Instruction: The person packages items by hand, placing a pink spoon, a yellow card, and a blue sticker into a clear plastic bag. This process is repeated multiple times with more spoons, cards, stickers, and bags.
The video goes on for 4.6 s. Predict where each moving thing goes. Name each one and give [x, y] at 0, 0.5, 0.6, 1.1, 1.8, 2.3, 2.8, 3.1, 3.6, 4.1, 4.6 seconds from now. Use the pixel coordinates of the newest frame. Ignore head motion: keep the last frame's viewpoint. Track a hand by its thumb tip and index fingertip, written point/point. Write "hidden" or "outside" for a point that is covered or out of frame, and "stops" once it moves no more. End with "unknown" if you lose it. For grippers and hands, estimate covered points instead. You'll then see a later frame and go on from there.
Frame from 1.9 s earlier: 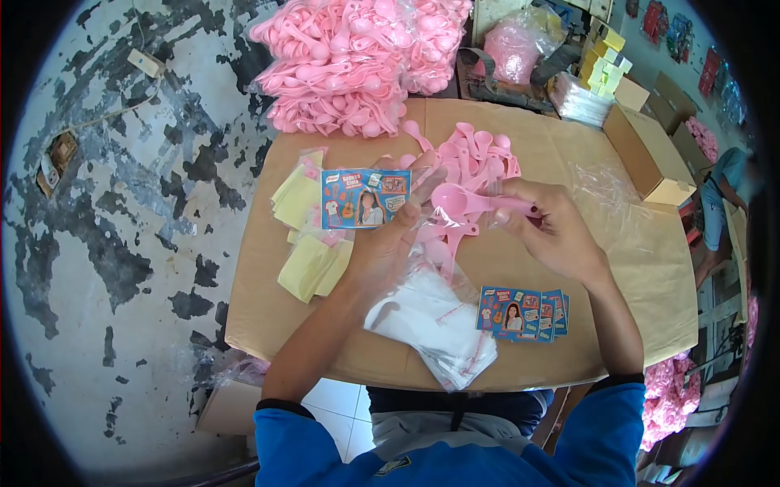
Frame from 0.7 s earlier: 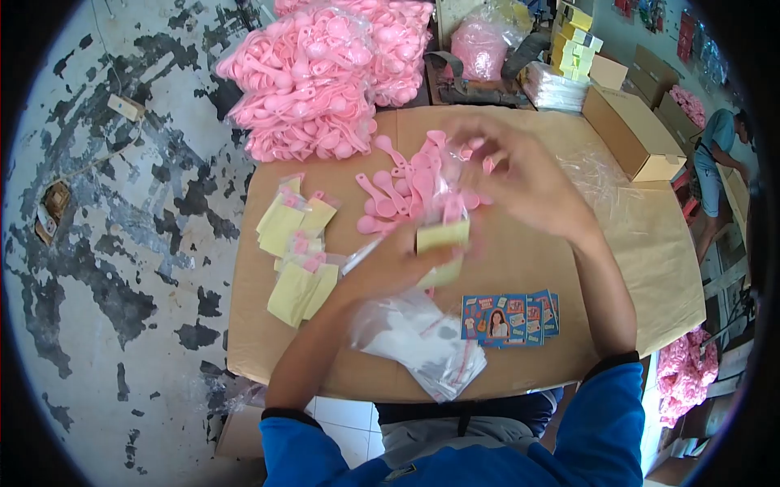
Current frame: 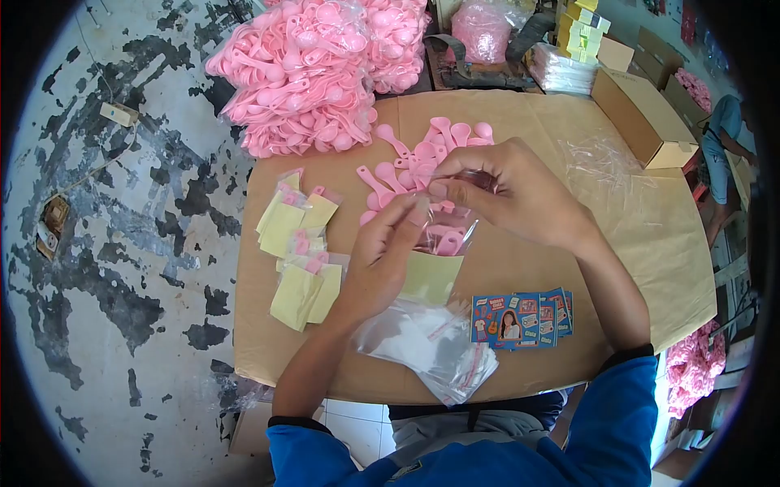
clear plastic bag: [435, 250] [429, 252] [430, 254] [431, 241] [421, 230] [416, 232] [418, 250] [411, 261] [355, 227] [290, 263] [290, 263]
blue picture card with yellow back: [429, 278] [423, 284] [423, 285] [429, 274] [419, 260] [416, 259] [419, 261] [411, 269] [355, 236] [288, 267] [288, 267]
pink plastic spoon: [446, 246] [440, 247] [441, 248] [441, 236] [431, 221] [422, 211] [429, 214] [427, 222] [356, 231] [305, 238] [305, 238]
left hand: [423, 213]/[436, 199] [411, 216]/[414, 175] [407, 218]/[412, 180] [404, 202]/[415, 175] [384, 187]/[408, 168] [384, 190]/[402, 169] [391, 214]/[406, 197] [372, 231]/[388, 229] [337, 209]/[319, 200] [386, 322]/[400, 300] [400, 338]/[411, 322]
right hand: [450, 198]/[442, 186] [433, 191]/[428, 170] [434, 193]/[431, 174] [522, 109]/[506, 114] [442, 236]/[430, 216] [429, 209]/[414, 195] [458, 207]/[430, 206] [469, 223]/[444, 234] [430, 247]/[428, 217] [432, 287]/[447, 279] [436, 288]/[439, 284]

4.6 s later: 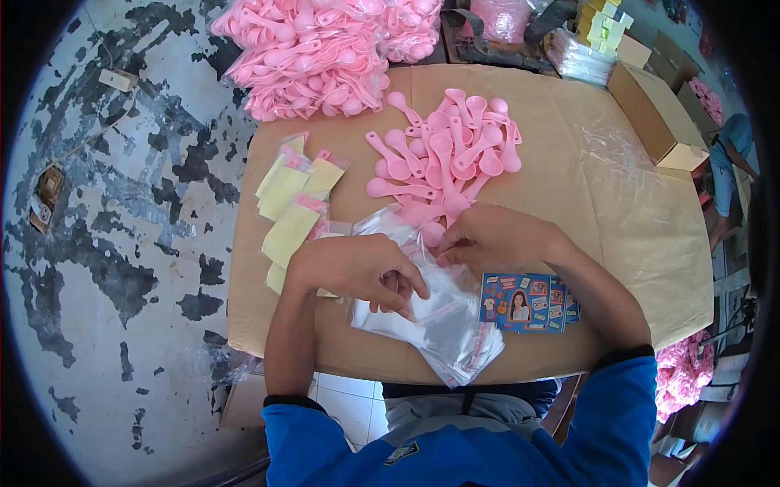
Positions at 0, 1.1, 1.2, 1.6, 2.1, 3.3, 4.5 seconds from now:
clear plastic bag: [420, 282] [386, 176] [379, 173] [358, 171] [394, 170] [422, 201] [363, 151]
blue picture card with yellow back: [514, 300] [514, 300] [511, 298] [487, 199] [452, 196] [389, 196] [318, 165]
left hand: [407, 313]/[419, 296] [399, 157]/[404, 139] [397, 155]/[397, 137] [374, 149]/[382, 138] [417, 170]/[409, 139] [439, 216]/[424, 168] [372, 156]/[344, 119]
right hand: [447, 262]/[449, 258] [513, 294]/[520, 264] [512, 298]/[521, 272] [492, 203]/[487, 199] [455, 194]/[441, 188] [430, 188]/[421, 190] [521, 136]/[512, 132]

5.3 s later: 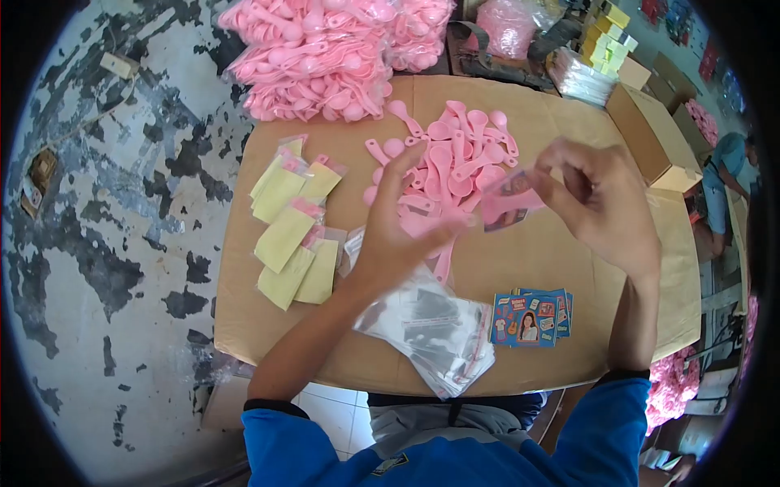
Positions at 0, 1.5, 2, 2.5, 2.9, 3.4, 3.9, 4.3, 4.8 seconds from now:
clear plastic bag: [512, 195] [470, 271] [443, 233] [453, 215] [441, 257] [457, 223] [456, 222] [456, 233] [452, 239]
blue picture card with yellow back: [509, 202] [463, 317] [441, 267] [453, 249] [445, 280] [456, 247] stops
pink plastic spoon: [509, 202] [450, 274] [425, 224] [437, 206] [426, 236] [444, 203] [440, 205] stops
left hand: [461, 220]/[421, 146] [450, 227]/[459, 202] [413, 176]/[427, 171] [423, 183]/[439, 173] [395, 160]/[414, 148] [435, 193]/[444, 177] [424, 185]/[442, 176] [424, 189]/[436, 178] [414, 196]/[434, 182]
right hand: [550, 178]/[556, 181] [506, 174]/[513, 166] [604, 114]/[594, 101] [460, 202]/[450, 188] [448, 232]/[432, 217] [468, 193]/[451, 176] [469, 193]/[452, 180] [471, 193]/[453, 183] [488, 197]/[465, 190]

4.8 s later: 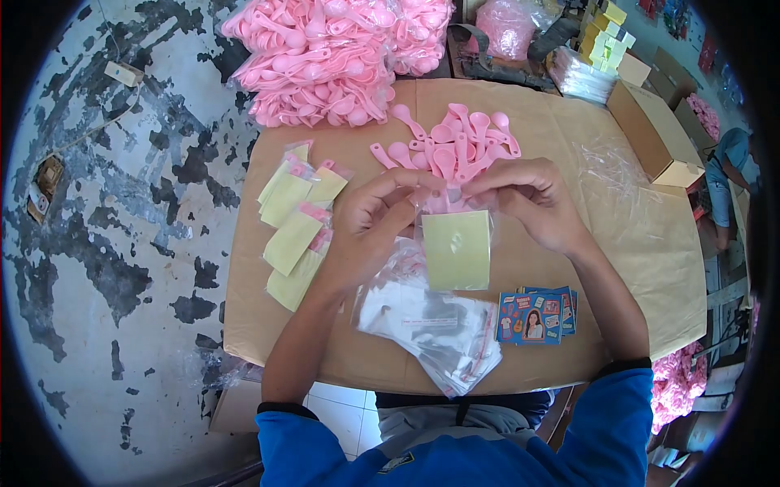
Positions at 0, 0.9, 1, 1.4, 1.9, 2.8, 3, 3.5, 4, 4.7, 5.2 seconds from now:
clear plastic bag: [456, 239] [429, 222] [372, 202] [330, 255] stops
blue picture card with yellow back: [456, 250] [429, 233] [369, 213] [329, 261] stops
clear plastic bag: hidden hidden hidden [408, 280] [410, 262] [402, 203] [404, 196] [394, 173] [404, 189] [395, 176] [409, 186]
blue picture card with yellow back: [529, 318] [529, 318] [529, 318] [529, 318] [529, 318] [530, 321] [532, 319] [533, 316] [540, 280] [448, 202] [451, 220]
left hand: [418, 198]/[437, 183] [417, 218]/[405, 190] [356, 179]/[349, 156] [353, 213]/[360, 205] [400, 259]/[389, 269] [407, 178]/[426, 178] [397, 173]/[421, 167] [396, 174]/[416, 168] [407, 182]/[420, 173] [405, 178]/[421, 178] [426, 186]/[436, 179]
right hand: [490, 197]/[468, 191] [473, 208]/[468, 186] [462, 230]/[465, 212] [443, 261]/[463, 263] [455, 243]/[458, 242] [532, 310]/[531, 289] [535, 303]/[534, 285] [538, 305]/[530, 282] [548, 266]/[544, 251] [468, 194]/[466, 191] [469, 216]/[463, 207]

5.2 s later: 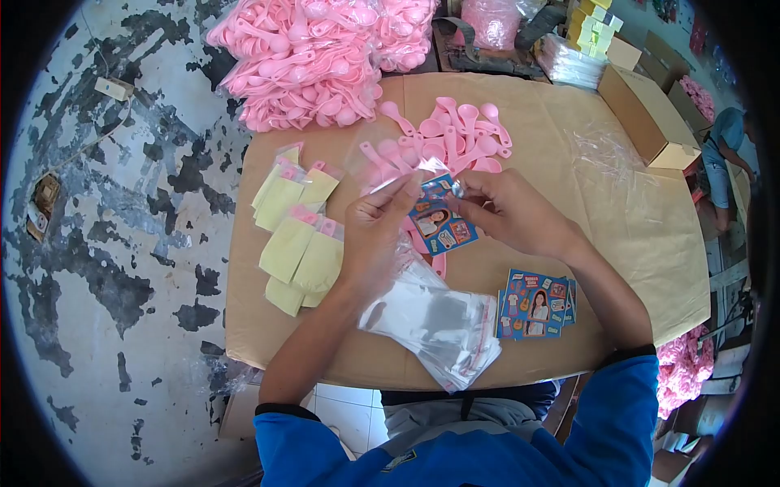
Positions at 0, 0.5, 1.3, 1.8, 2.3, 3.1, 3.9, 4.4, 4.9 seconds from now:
clear plastic bag: [396, 183] [398, 190] [405, 180] [426, 213] [431, 228] [356, 179] [403, 200] [477, 180] [473, 229]
blue picture card with yellow back: [440, 214] [422, 192] [410, 180] [421, 214] [392, 227] [311, 190] [361, 206] [476, 188] [472, 268]
pink plastic spoon: [439, 258] [439, 258] [439, 258] [439, 258] [443, 247] [449, 234] [418, 200] [470, 191] [469, 214]
left hand: [412, 182]/[423, 173] [412, 183]/[424, 177] [458, 222]/[447, 193] [411, 196]/[420, 158] [459, 242]/[452, 221] [386, 185]/[353, 149] [411, 200]/[406, 162] [463, 241]/[423, 155] [468, 259]/[479, 232]
right hand: [458, 209]/[452, 200] [447, 204]/[442, 201] [445, 198]/[430, 194] [438, 218]/[427, 210] [439, 230]/[425, 210] [462, 240]/[448, 237] [459, 198]/[443, 190] [511, 154]/[513, 157] [477, 166]/[465, 148]

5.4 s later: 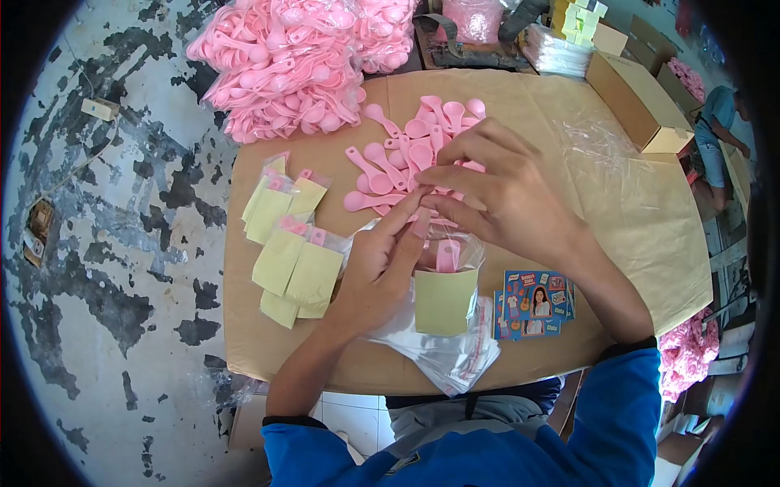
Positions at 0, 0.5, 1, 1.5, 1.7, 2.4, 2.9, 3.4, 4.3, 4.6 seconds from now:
clear plastic bag: [446, 268] [429, 272] [417, 228] [431, 220] [423, 212] [425, 246] [433, 250] [356, 212] [294, 311] [294, 311]
blue picture card with yellow back: [445, 301] [420, 305] [415, 264] [433, 245] [425, 251] [426, 257] [433, 260] [359, 223] [292, 319] [292, 319]
pink plastic spoon: [447, 257] [432, 258] [412, 219] [419, 196] [420, 203] [414, 208] [411, 224] [329, 178] [293, 287] [293, 287]
clear plastic bag: hidden hidden hidden hidden hidden hidden hidden [419, 316] [469, 279] [418, 225]
left hand: [423, 218]/[427, 183] [423, 225]/[429, 192] [381, 184]/[401, 186] [392, 188]/[412, 179] [397, 193]/[417, 180] [386, 209]/[405, 195] [402, 242]/[398, 226] [326, 202]/[302, 198] [414, 354]/[433, 332] [422, 224]/[436, 208]
right hand: [442, 201]/[437, 184] [455, 179]/[462, 173] [581, 103]/[571, 89] [439, 198]/[434, 188] [436, 208]/[423, 193] [453, 205]/[429, 190] [474, 209]/[453, 219] [446, 279]/[445, 254] [466, 236]/[467, 236] [486, 265]/[484, 243]

